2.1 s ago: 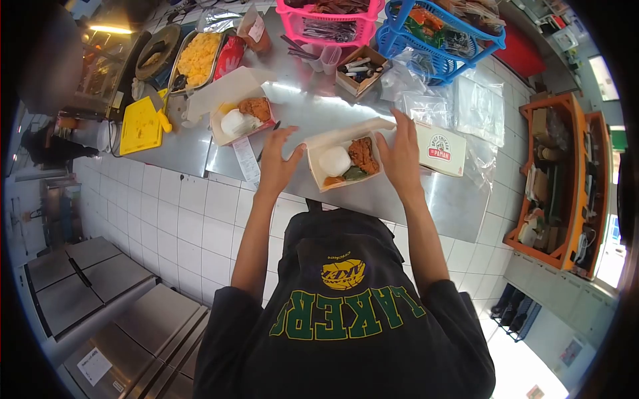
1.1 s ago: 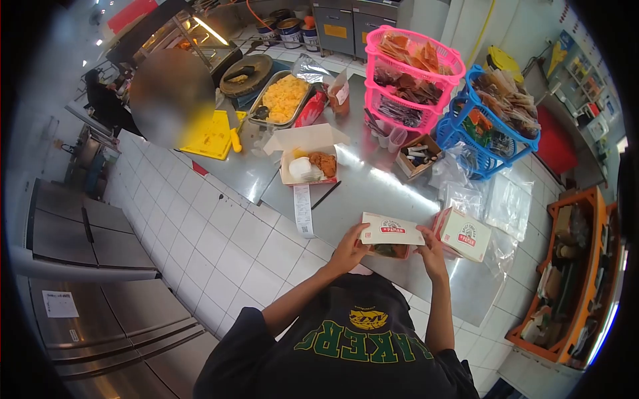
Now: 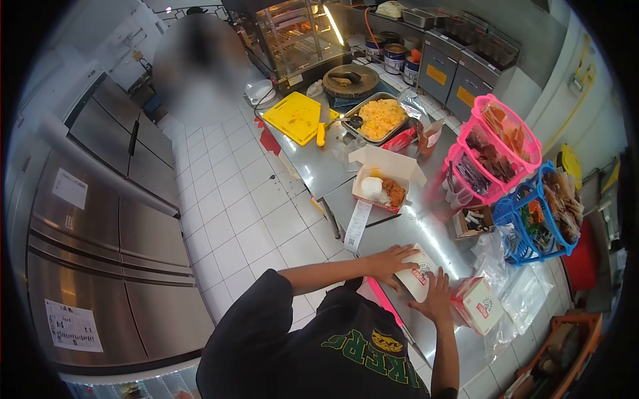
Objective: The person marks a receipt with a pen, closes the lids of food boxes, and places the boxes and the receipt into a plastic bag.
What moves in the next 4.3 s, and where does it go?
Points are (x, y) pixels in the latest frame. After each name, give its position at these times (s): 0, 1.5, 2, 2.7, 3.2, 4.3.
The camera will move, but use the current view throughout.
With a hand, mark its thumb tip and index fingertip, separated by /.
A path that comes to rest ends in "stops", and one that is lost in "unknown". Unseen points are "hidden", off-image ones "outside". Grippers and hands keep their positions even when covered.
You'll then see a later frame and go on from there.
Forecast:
white and red food box: (417, 272) (432, 267) (429, 267) (437, 245) (419, 182) (419, 182)
left hand: (397, 290)/(419, 265) (390, 276)/(404, 264) (391, 280)/(398, 272) (406, 256)/(412, 244) (371, 161)/(371, 159) (359, 178)/(365, 167)
right hand: (412, 304)/(430, 276) (415, 298)/(421, 279) (416, 302)/(420, 278) (434, 262)/(431, 256) (408, 170)/(412, 170) (400, 197)/(404, 183)

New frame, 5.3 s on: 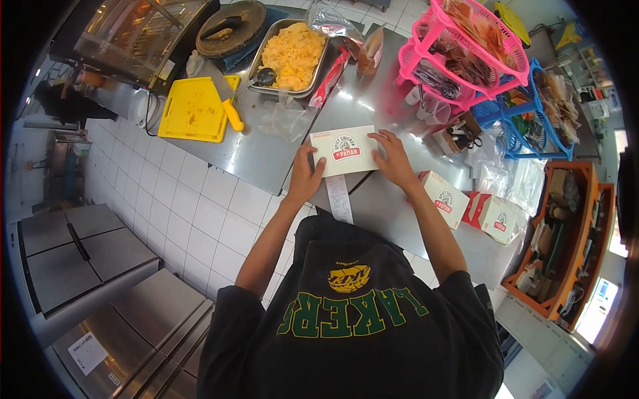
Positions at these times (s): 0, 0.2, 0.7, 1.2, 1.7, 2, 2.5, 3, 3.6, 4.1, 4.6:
white and red food box: (344, 151) (346, 151) (345, 150) (341, 151) (340, 140) (383, 139) (446, 198) stops
long white paper receipt: (339, 199) (339, 199) (339, 199) (339, 199) (331, 189) (336, 172) (358, 156) (373, 153) stops
left hand: (323, 161)/(313, 141) (337, 162)/(327, 134) (338, 173)/(340, 139) (331, 176)/(343, 159) (320, 166)/(316, 149) (334, 184)/(335, 173) (363, 156)/(367, 142) (355, 181)/(355, 179) (410, 235)/(403, 242) (517, 228)/(523, 221) (534, 205)/(534, 205)
right hand: (372, 154)/(370, 135) (356, 175)/(349, 146) (365, 170)/(343, 140) (358, 171)/(338, 142) (342, 161)/(324, 130) (379, 165)/(373, 122) (431, 223)/(446, 182) (531, 229)/(522, 233) (519, 193)/(519, 193) (505, 238)/(503, 231) (516, 215)/(515, 209)

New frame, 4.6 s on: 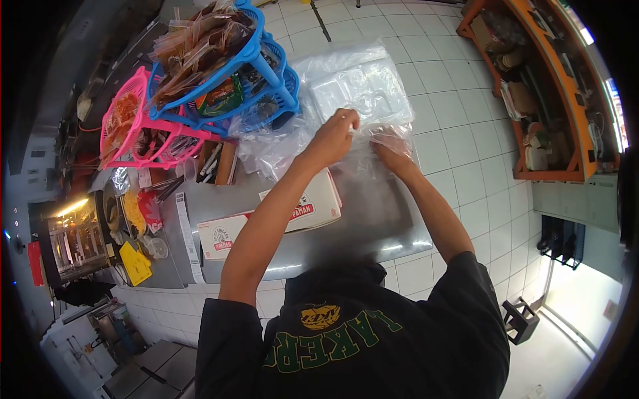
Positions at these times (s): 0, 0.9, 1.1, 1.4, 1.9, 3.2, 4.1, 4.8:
white and red food box: (308, 202) (308, 202) (308, 202) (308, 202) (308, 202) (308, 202) (415, 220) (329, 275)
clear plastic bag: (369, 115) (437, 182) (343, 259) (227, 298) (166, 369) (215, 324) (293, 318) (316, 283)
left hand: (348, 129)/(349, 129) (336, 128)/(339, 120) (267, 256)/(304, 248) (195, 328)/(212, 304) outside/(130, 391) (208, 329)/(197, 324) (232, 342)/(234, 337) (292, 282)/(295, 274)
right hand: (376, 146)/(372, 140) (545, 230)/(528, 219) (329, 328)/(326, 308) (263, 323)/(269, 308) (196, 318)/(197, 313) (233, 337)/(225, 329) (411, 244)/(424, 201) (331, 286)/(354, 250)

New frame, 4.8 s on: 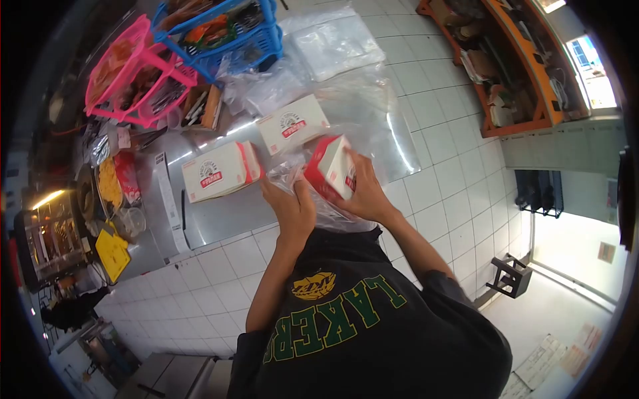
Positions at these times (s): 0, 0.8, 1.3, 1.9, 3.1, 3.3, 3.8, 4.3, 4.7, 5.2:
white and red food box: (215, 172) (215, 172) (215, 172) (215, 172) (215, 172) (215, 172) (215, 172) (206, 155) (309, 190) (334, 177)
white and red food box: (333, 170) (398, 124) (362, 157) (308, 220) (308, 220) hidden hidden hidden hidden hidden
white and red food box: (293, 125) (293, 125) (293, 125) (281, 133) (360, 194) (376, 169) (369, 159) stops
clear plastic bag: (318, 195) (384, 175) (332, 204) (333, 212) (343, 199) (352, 186) (322, 206) (317, 212) (309, 196) (308, 210)
left hand: (298, 173)/(297, 172) (355, 244)/(369, 222) (296, 253)/(301, 220) (333, 270)/(327, 246) (303, 263)/(326, 214) (310, 250)/(330, 193) (309, 258)/(318, 229) (280, 231)/(286, 215) (262, 223)/(245, 176) (388, 273)/(371, 203)
right hand: (334, 196)/(353, 148) (396, 117)/(418, 105) (350, 159)/(373, 134) (290, 147)/(259, 114) (330, 198)/(345, 152) (347, 163)/(373, 127) (274, 210)/(261, 160) (214, 181)/(181, 138) (310, 220)/(302, 172) (311, 185)/(316, 153)

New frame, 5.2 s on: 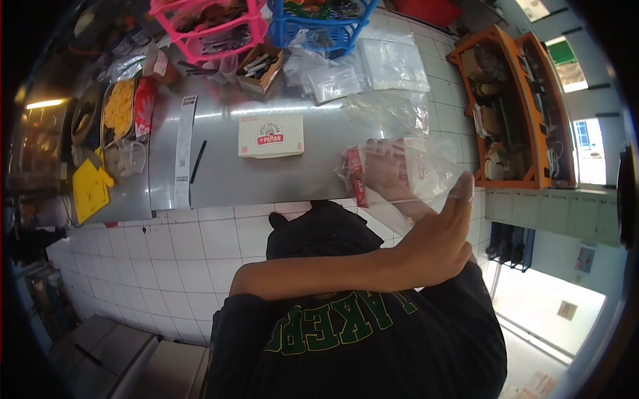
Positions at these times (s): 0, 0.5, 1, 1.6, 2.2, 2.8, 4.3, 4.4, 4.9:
white and red food box: (271, 136) (271, 136) (271, 136) (271, 136) (271, 136) (270, 111) (307, 144) stops
white and red food box: (374, 173) (365, 173) (366, 177) (364, 163) (350, 172) (350, 172) hidden hidden hidden
clear plastic bag: (404, 180) (389, 184) (384, 182) (384, 171) (379, 175) (377, 189) (391, 148) (377, 143) (347, 148)
left hand: (461, 240)/(463, 182) (415, 247)/(410, 204) (421, 251)/(420, 185) (375, 235)/(371, 200) (355, 229)/(360, 199) (333, 229)/(342, 197) (363, 150)/(361, 70) (337, 149)/(335, 64) (392, 161)/(413, 142)
right hand: (356, 172)/(366, 147) (345, 164)/(359, 141) (346, 161)/(360, 142) (361, 138)/(375, 124) (383, 179)/(378, 169) (263, 136)/(243, 90) (491, 133)/(506, 145) (489, 130)/(505, 142) (439, 142)/(455, 141)

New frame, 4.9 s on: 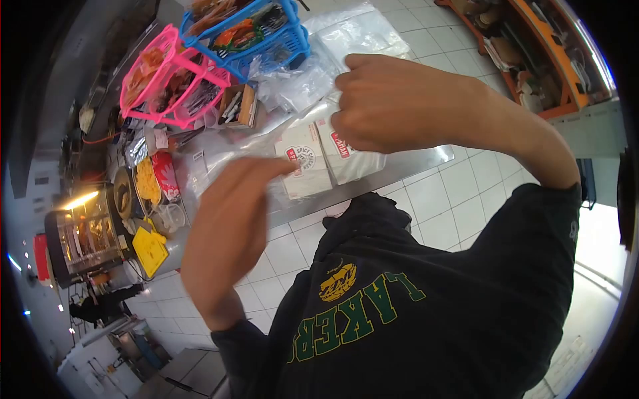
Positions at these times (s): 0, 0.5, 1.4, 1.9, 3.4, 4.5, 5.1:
clear plastic bag: (315, 160) (305, 167) (289, 178) stops
long white paper receipt: (200, 167) (200, 167) (200, 167) (223, 194) (147, 184) (203, 147) (187, 166)
left hand: (271, 196)/(283, 168) (383, 136)/(395, 125) (250, 211)/(236, 224) (234, 254)/(232, 251) (208, 180)/(221, 170) (183, 148)/(204, 128) (151, 175)/(159, 152)
right hand: (360, 132)/(381, 119) (342, 112)/(350, 96) (291, 118)/(293, 108) (208, 175)/(215, 159) (110, 178)/(114, 162) (174, 120)/(185, 103) (214, 205)/(220, 196)

